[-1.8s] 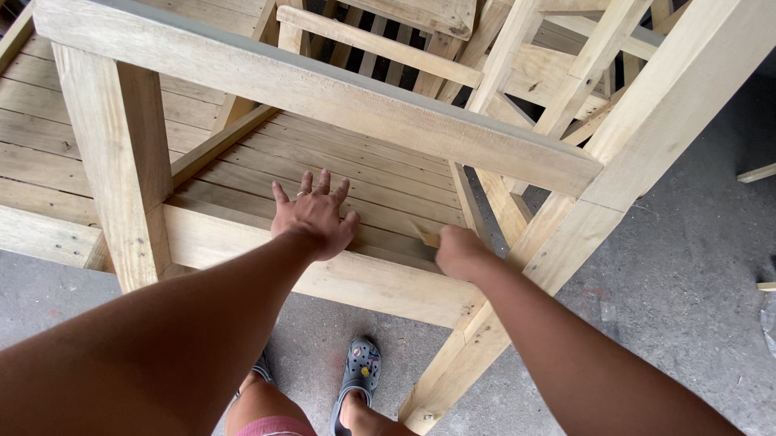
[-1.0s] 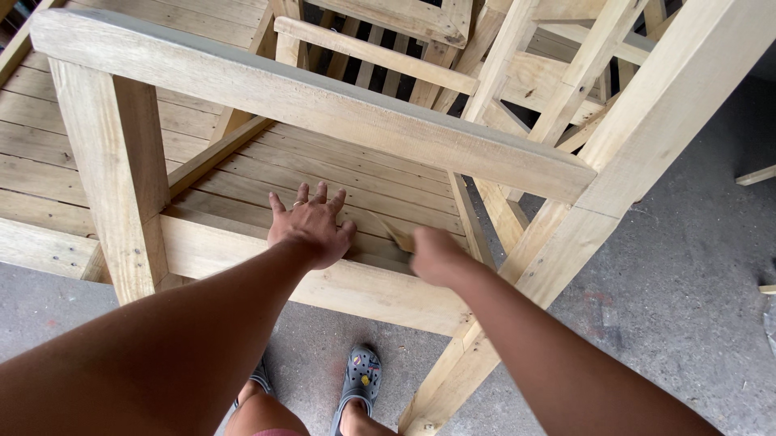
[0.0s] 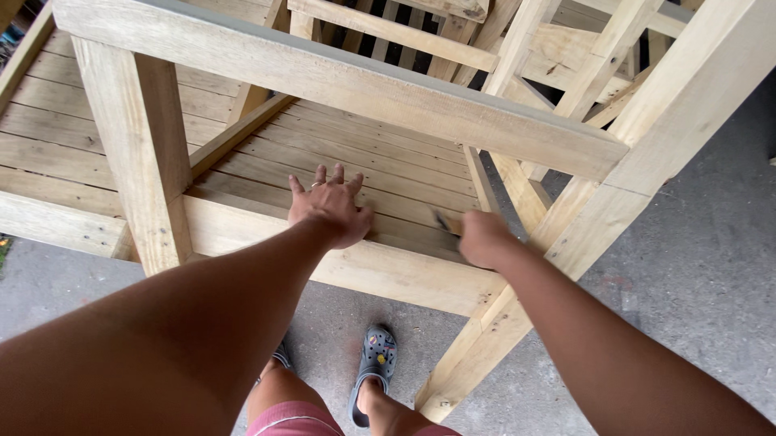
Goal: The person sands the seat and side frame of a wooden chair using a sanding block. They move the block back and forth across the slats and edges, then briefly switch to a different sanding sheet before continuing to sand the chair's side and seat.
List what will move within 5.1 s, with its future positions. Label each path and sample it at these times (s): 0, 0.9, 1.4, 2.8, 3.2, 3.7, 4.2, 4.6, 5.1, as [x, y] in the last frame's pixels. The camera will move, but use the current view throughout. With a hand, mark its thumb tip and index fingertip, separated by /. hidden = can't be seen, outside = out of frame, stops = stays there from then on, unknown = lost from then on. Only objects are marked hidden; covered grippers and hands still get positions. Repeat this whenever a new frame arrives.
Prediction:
black sandpaper sheet with tan backing: [449, 224] [447, 218] [422, 218] [389, 192] [444, 204] [456, 184] [448, 182] [448, 196] [447, 205]
left hand: [369, 203]/[359, 171] [367, 206]/[358, 173] [373, 206]/[360, 158] [373, 202]/[362, 161] [372, 198]/[362, 162] [372, 200]/[364, 163] [373, 198]/[363, 163] [367, 198]/[361, 163] [354, 188]/[351, 147]
right hand: [460, 238]/[455, 231] [455, 233]/[453, 229] [450, 244]/[447, 239] [409, 206]/[420, 227] [436, 212]/[460, 223] [456, 215]/[461, 220] [447, 212]/[455, 218] [445, 219]/[454, 227] [451, 221]/[464, 237]

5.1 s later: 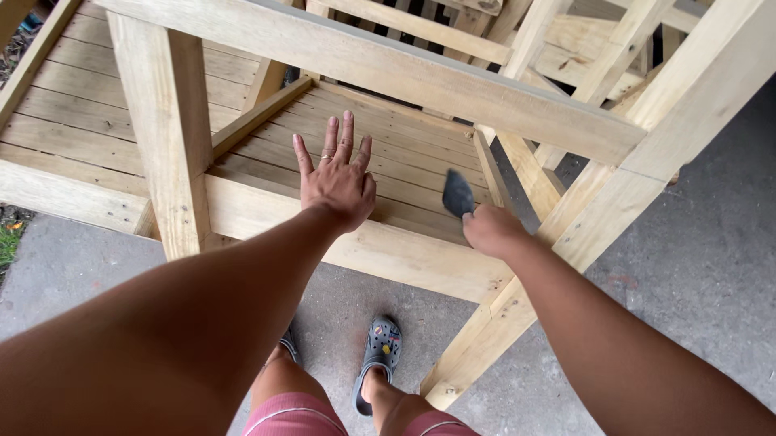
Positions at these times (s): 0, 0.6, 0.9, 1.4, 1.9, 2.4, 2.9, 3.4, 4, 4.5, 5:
black sandpaper sheet with tan backing: [457, 194] [342, 193] [263, 167] [240, 155] [243, 149] [233, 161] [235, 157] [230, 154] [259, 180] [276, 185] [282, 174]
left hand: [367, 173]/[365, 132] [235, 227]/[213, 178] [232, 227]/[214, 181] [237, 224]/[222, 174] [234, 224]/[221, 179] [238, 218]/[215, 175] [237, 224]/[215, 174] [232, 223]/[216, 174] [222, 233]/[209, 178] [226, 223]/[210, 175] [247, 154]/[228, 81]
right hand: [461, 210]/[474, 226] [339, 198]/[359, 220] [273, 179]/[296, 198] [241, 166]/[259, 183] [249, 156]/[272, 165] [232, 157]/[238, 150] [245, 165]/[251, 171] [229, 160]/[232, 169] [240, 172]/[248, 180] [259, 178]/[273, 182] [237, 168]/[237, 160]

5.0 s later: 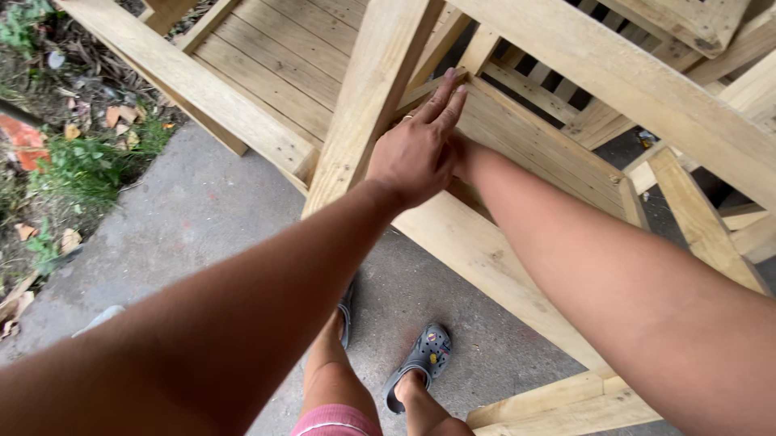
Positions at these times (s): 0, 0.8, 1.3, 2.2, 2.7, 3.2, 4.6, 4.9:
black sandpaper sheet with tan backing: [440, 163] [458, 148] [484, 167] [530, 200] [526, 202] [464, 165] [453, 165] [488, 166]
left hand: [450, 139]/[473, 63] [436, 126]/[432, 84] [470, 127]/[472, 84] [441, 135]/[453, 99] [443, 138]/[449, 86] [463, 136]/[449, 83] [476, 129]/[448, 76] [476, 131]/[459, 84]
right hand: [400, 143]/[396, 134] [470, 142]/[468, 154] [433, 151]/[429, 151] [500, 198]/[496, 180] [521, 203]/[514, 195] [469, 169]/[457, 167] [460, 166]/[453, 166] [477, 165]/[469, 165]

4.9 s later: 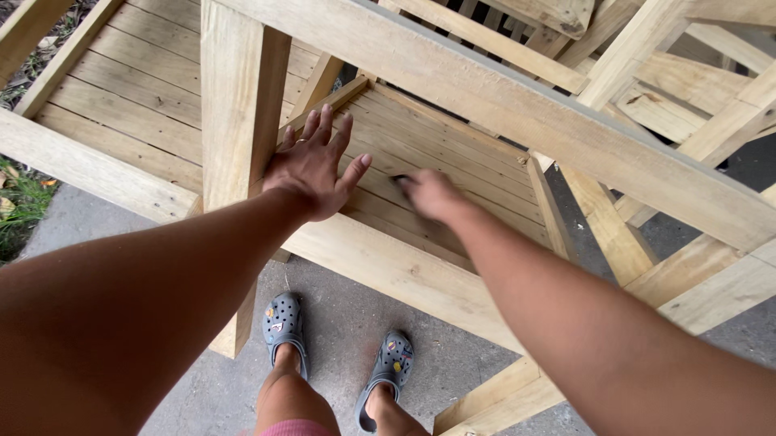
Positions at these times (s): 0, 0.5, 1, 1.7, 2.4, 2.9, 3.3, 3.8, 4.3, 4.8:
black sandpaper sheet with tan backing: [403, 180] [371, 198] [490, 211] [510, 214] [508, 212] [508, 199] [464, 206] [504, 208] [518, 219] [509, 226]
left hand: [368, 156]/[346, 110] [369, 164]/[352, 131] [366, 168]/[348, 137] [447, 197]/[428, 161] [454, 203]/[433, 169] [455, 202]/[433, 166] [453, 198]/[435, 151] [436, 206]/[430, 150] [436, 203]/[430, 151] [432, 208]/[428, 159]
right hand: [390, 181]/[385, 183] [389, 192]/[394, 207] [486, 215]/[498, 210] [508, 241]/[520, 256] [517, 229]/[523, 241] [512, 223]/[521, 237] [477, 227]/[487, 239] [507, 229]/[516, 241] [516, 234]/[526, 248] [517, 242]/[526, 254]

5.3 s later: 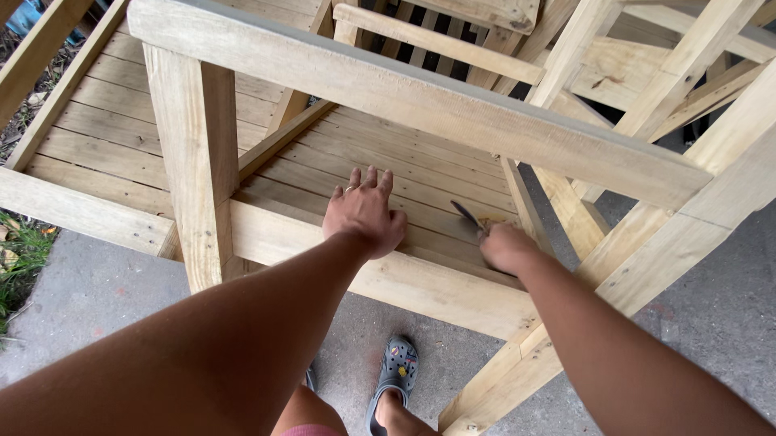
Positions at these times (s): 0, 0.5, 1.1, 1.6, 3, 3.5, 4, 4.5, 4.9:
black sandpaper sheet with tan backing: [470, 219] [454, 203] [400, 188] [423, 195] [350, 189] [336, 197] [342, 197] [376, 199] [372, 168]
left hand: [392, 214]/[385, 169] [391, 210]/[383, 168] [322, 175]/[309, 140] [320, 166]/[292, 136] [328, 164]/[308, 133] [326, 165]/[307, 135] [328, 167]/[309, 137] [326, 167]/[306, 135] [329, 164]/[304, 124]
right hand: [480, 234]/[490, 240] [452, 215]/[460, 224] [402, 204]/[420, 208] [418, 201]/[426, 205] [368, 208]/[369, 209] [339, 199]/[343, 205] [344, 199]/[352, 204] [387, 210]/[387, 211] [370, 180]/[377, 186]

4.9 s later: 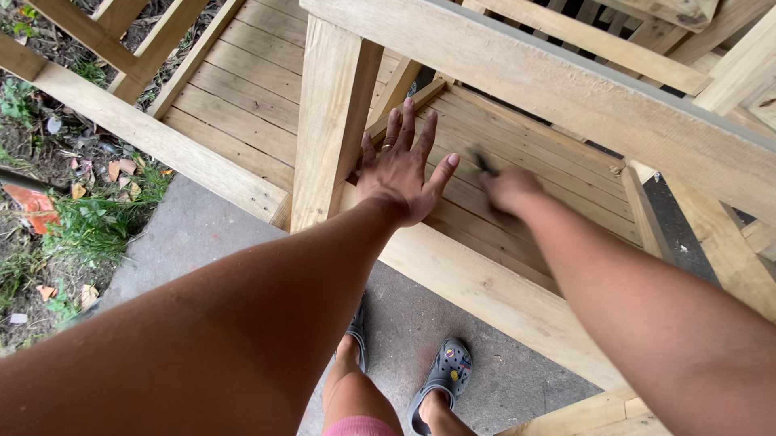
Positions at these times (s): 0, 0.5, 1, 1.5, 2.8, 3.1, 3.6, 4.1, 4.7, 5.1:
black sandpaper sheet with tan backing: [483, 163] [447, 163] [432, 170] [469, 180] [468, 197] [550, 207] [514, 203] [491, 198] [586, 225] [614, 253]
left hand: [456, 157]/[431, 109] [461, 161]/[434, 111] [461, 159]/[435, 111] [459, 159]/[431, 110] [459, 168]/[434, 132] [452, 166]/[430, 132] [454, 161]/[434, 102] [458, 164]/[438, 109] [463, 168]/[459, 111] [534, 210]/[519, 166]
right hand: [479, 176]/[483, 183] [456, 179]/[457, 183] [423, 174]/[429, 174] [471, 194]/[479, 200] [479, 203]/[476, 180] [539, 215]/[551, 231] [515, 214]/[520, 218] [497, 214]/[506, 227] [597, 238]/[612, 250] [600, 255]/[615, 272]

